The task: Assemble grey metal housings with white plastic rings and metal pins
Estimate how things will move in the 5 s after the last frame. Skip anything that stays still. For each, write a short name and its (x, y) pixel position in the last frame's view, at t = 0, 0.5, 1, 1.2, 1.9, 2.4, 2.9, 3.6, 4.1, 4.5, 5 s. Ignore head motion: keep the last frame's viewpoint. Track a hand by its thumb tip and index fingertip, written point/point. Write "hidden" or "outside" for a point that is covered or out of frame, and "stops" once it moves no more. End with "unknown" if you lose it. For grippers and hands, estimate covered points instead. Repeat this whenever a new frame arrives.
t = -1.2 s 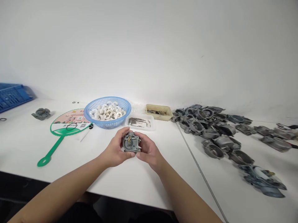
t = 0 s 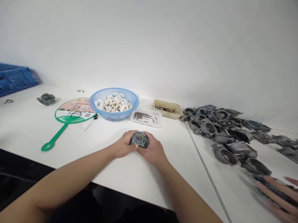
white plastic ring: hidden hidden hidden hidden hidden hidden (121, 90) (137, 129) (135, 134) stops
left hand: (138, 145)/(139, 132) (138, 141)/(135, 122) (106, 101)/(105, 99) (95, 94)/(94, 94) (119, 117)/(117, 116) (122, 104)/(121, 101) (122, 94)/(121, 91) (138, 134)/(140, 128) (136, 140)/(136, 129) (137, 138)/(139, 128) (134, 130)/(138, 127)
right hand: (137, 145)/(141, 134) (138, 144)/(143, 129) (139, 145)/(145, 130) (139, 143)/(144, 129) (139, 147)/(144, 132) (140, 147)/(145, 131) (137, 147)/(143, 131) (140, 139)/(143, 127) (138, 146)/(142, 130) stops

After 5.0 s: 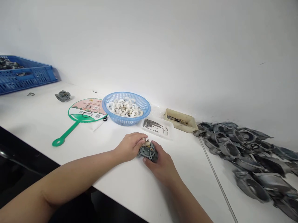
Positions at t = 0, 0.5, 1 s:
white plastic ring: (145, 142) (145, 147) (147, 150)
left hand: (144, 140)/(148, 137) (145, 139)/(149, 140) (148, 145)/(153, 144)

